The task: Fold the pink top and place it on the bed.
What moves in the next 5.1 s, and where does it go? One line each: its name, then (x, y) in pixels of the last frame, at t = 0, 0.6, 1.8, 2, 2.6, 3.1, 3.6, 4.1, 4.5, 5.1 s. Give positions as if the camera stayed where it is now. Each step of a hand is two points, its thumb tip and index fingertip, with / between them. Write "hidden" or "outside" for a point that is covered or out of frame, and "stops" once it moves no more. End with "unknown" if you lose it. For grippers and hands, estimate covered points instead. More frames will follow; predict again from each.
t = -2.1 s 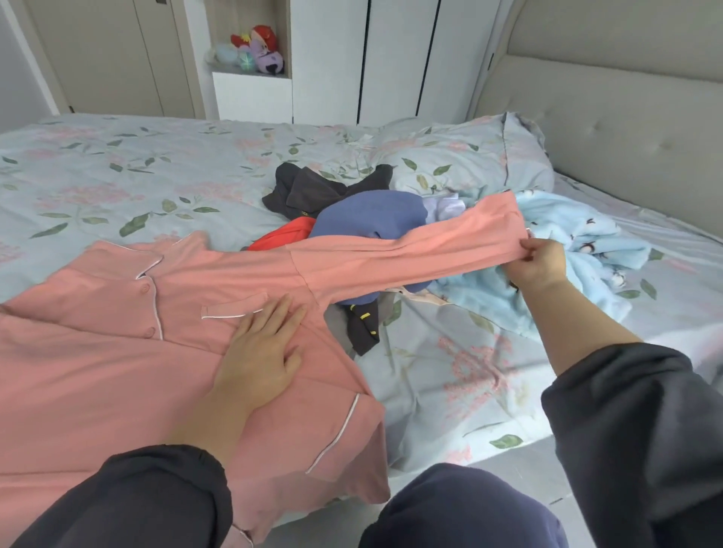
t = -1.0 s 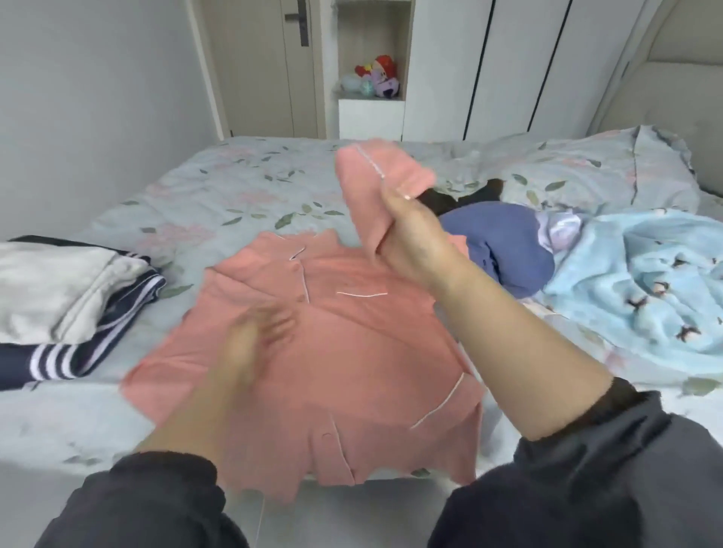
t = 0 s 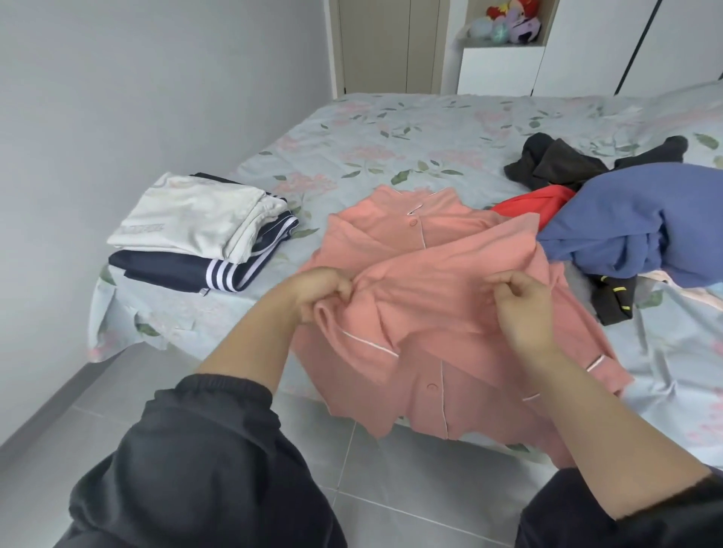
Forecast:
pink pajama top: (435, 316) (437, 315) (444, 309) (442, 306) (432, 310) (433, 310) (433, 315) (447, 310) (431, 306) (452, 311)
left hand: (344, 307)/(363, 301) (392, 290)/(389, 286) (461, 223)/(465, 226) (462, 237)/(458, 221) (416, 259)/(395, 278) (390, 299)/(378, 307) (352, 343)/(355, 347) (436, 303)/(438, 280) (409, 278)/(403, 281) (445, 293)/(444, 267)
right hand: (498, 291)/(481, 282) (534, 286)/(532, 282) (563, 272)/(563, 278) (567, 274)/(561, 289) (496, 289)/(507, 270) (471, 293)/(481, 273) (473, 295)/(481, 275) (503, 306)/(500, 274) (512, 324)/(491, 318) (492, 294)/(484, 277)

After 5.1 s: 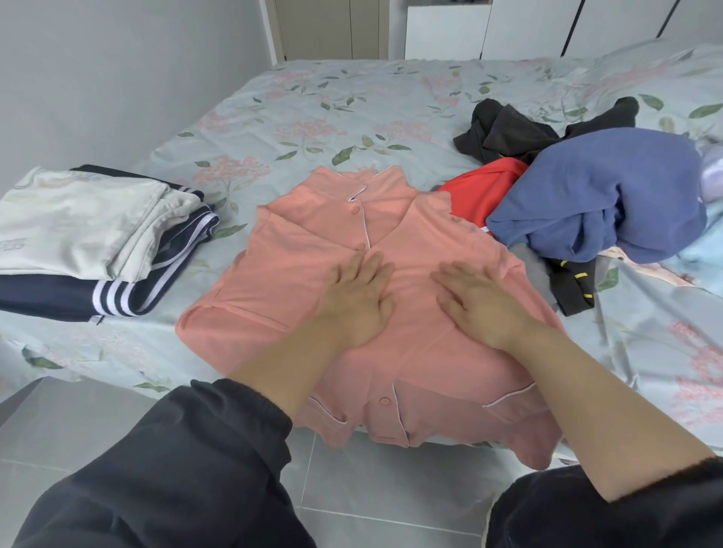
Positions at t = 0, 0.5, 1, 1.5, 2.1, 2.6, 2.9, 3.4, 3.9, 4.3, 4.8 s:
pink pajama top: (401, 311) (401, 307) (377, 305) (378, 292) (377, 289) (370, 315) (370, 316) (367, 313) (375, 313) (378, 311) (374, 318)
left hand: (392, 293)/(389, 260) (389, 289)/(385, 257) (332, 247)/(326, 226) (320, 193)/(299, 179) (286, 198)/(296, 188) (286, 237)/(286, 238) (291, 252)/(284, 227) (282, 222)/(276, 201) (323, 232)/(318, 215) (314, 229)/(314, 202) (289, 231)/(273, 221)
right hand: (443, 289)/(434, 269) (459, 262)/(466, 237) (412, 257)/(408, 223) (392, 188)/(406, 190) (422, 179)/(416, 148) (437, 234)/(437, 252) (417, 244)/(426, 254) (418, 209)/(418, 225) (388, 224)/(390, 206) (414, 216)/(402, 173) (406, 214)/(414, 199)

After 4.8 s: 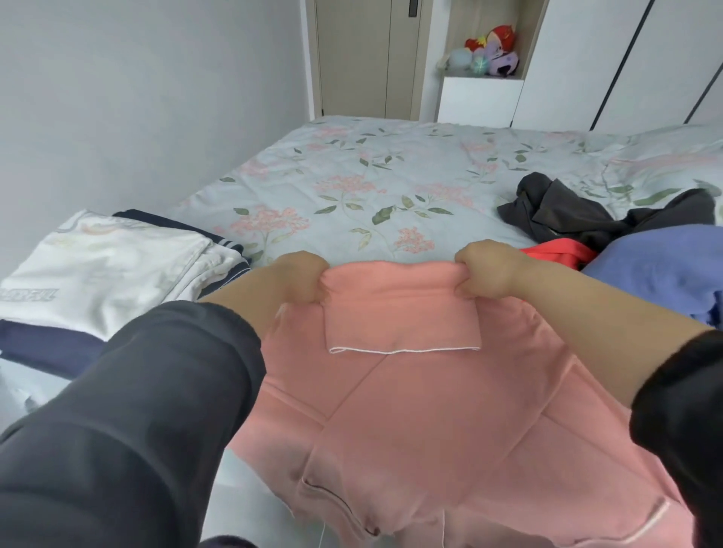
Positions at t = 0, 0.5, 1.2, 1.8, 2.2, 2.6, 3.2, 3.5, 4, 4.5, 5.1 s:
pink pajama top: (418, 407) (445, 367) (440, 389) (436, 420) (437, 412) (435, 407) (433, 406) (434, 406) (433, 412) (427, 409) (428, 408)
left hand: (329, 297)/(315, 286) (312, 169)/(309, 169) (317, 245)/(323, 237) (316, 394)/(322, 387) (418, 355)/(412, 314) (425, 371)/(424, 322) (420, 364)/(418, 319) (423, 367)/(421, 320) (422, 370)/(422, 322) (309, 330)/(291, 306) (369, 335)/(371, 300)
right hand: (459, 292)/(469, 277) (546, 156)/(537, 142) (545, 243)/(520, 228) (565, 435)/(546, 416) (575, 333)/(572, 341) (588, 317)/(582, 346) (572, 389)/(575, 389) (575, 357)/(586, 371) (559, 301)/(575, 267) (486, 338)/(499, 308) (512, 337)/(503, 291)

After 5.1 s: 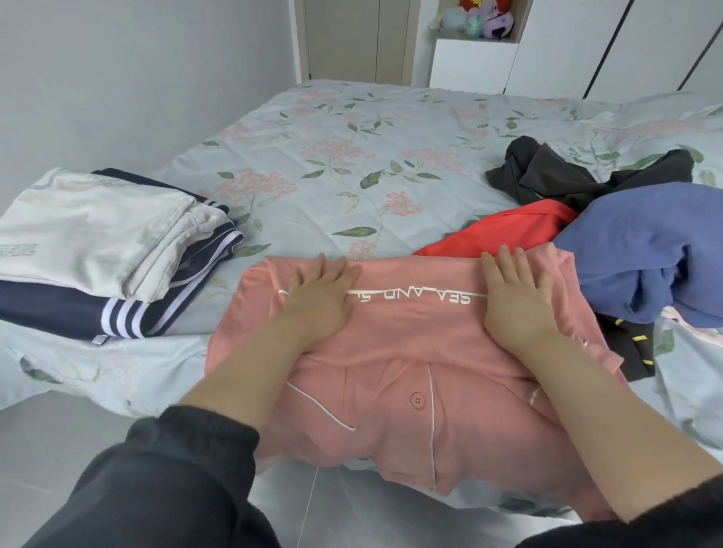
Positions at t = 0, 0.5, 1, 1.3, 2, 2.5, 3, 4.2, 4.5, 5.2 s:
pink pajama top: (412, 362) (430, 360) (419, 251) (419, 271) (411, 319) (412, 319) (414, 325) (416, 313) (439, 205) (431, 314)
left hand: (356, 293)/(358, 259) (314, 294)/(313, 274) (299, 137)/(312, 139) (291, 190)/(301, 177) (300, 357)/(289, 349) (385, 287)/(380, 252) (371, 297)/(361, 264) (306, 277)/(317, 265) (298, 208)/(316, 196) (326, 361)/(313, 347)
right hand: (495, 293)/(487, 250) (499, 276)/(500, 260) (532, 143)/(521, 130) (529, 199)/(525, 182) (517, 368)/(510, 361) (449, 292)/(445, 260) (527, 287)/(546, 266) (521, 270)/(507, 267) (577, 216)/(569, 194) (542, 370)/(521, 360)

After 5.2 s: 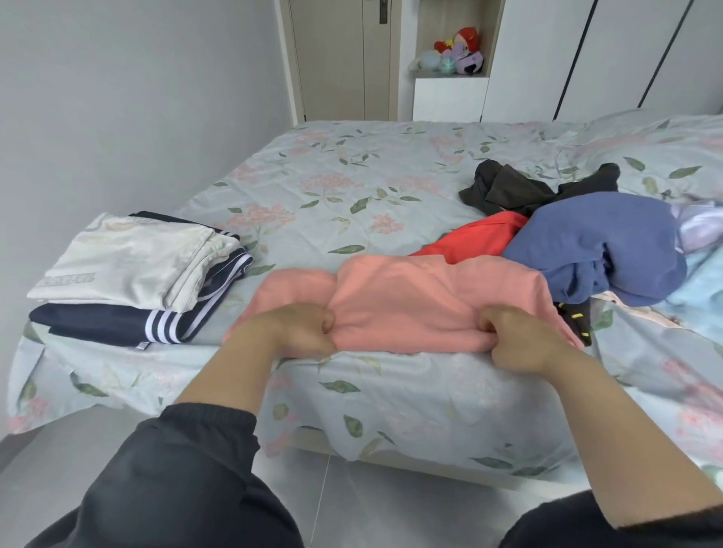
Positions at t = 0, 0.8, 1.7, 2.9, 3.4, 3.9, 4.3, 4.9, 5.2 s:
pink pajama top: (407, 307) (404, 312) (402, 314) (418, 308) (500, 312) (486, 309) (483, 311) (484, 311) (470, 316)
left hand: (325, 350)/(313, 339) (370, 299)/(358, 273) (272, 289)/(254, 298) (321, 237)/(329, 248) (517, 264)/(515, 277) (478, 298)/(468, 280) (481, 314)/(467, 286) (484, 317)/(470, 288) (457, 300)/(447, 270)
right hand: (500, 347)/(482, 339) (564, 292)/(566, 287) (404, 300)/(418, 279) (413, 287)/(408, 276) (570, 277)/(541, 288) (545, 305)/(542, 302) (556, 272)/(553, 296) (576, 272)/(576, 276) (495, 297)/(483, 278)

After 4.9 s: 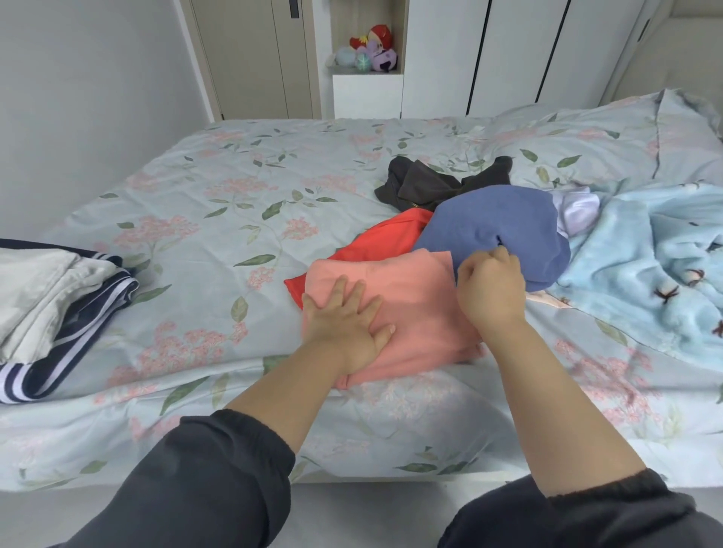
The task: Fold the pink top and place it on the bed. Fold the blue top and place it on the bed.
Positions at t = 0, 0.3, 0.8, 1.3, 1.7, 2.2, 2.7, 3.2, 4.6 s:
pink pajama top: (393, 314) (380, 321) (383, 316) (383, 320) (241, 284) outside outside outside (33, 267)
left hand: (391, 321)/(380, 291) (364, 306)/(354, 276) (309, 309)/(322, 320) (332, 312)/(335, 351) (216, 252)/(267, 295) outside outside outside (405, 270)/(404, 223)
right hand: (473, 266)/(474, 269) (404, 298)/(393, 279) (379, 357)/(364, 299) (387, 364)/(373, 317) (288, 290)/(272, 257) (166, 281)/(147, 241) outside (3, 310)/(5, 285) (482, 251)/(486, 203)

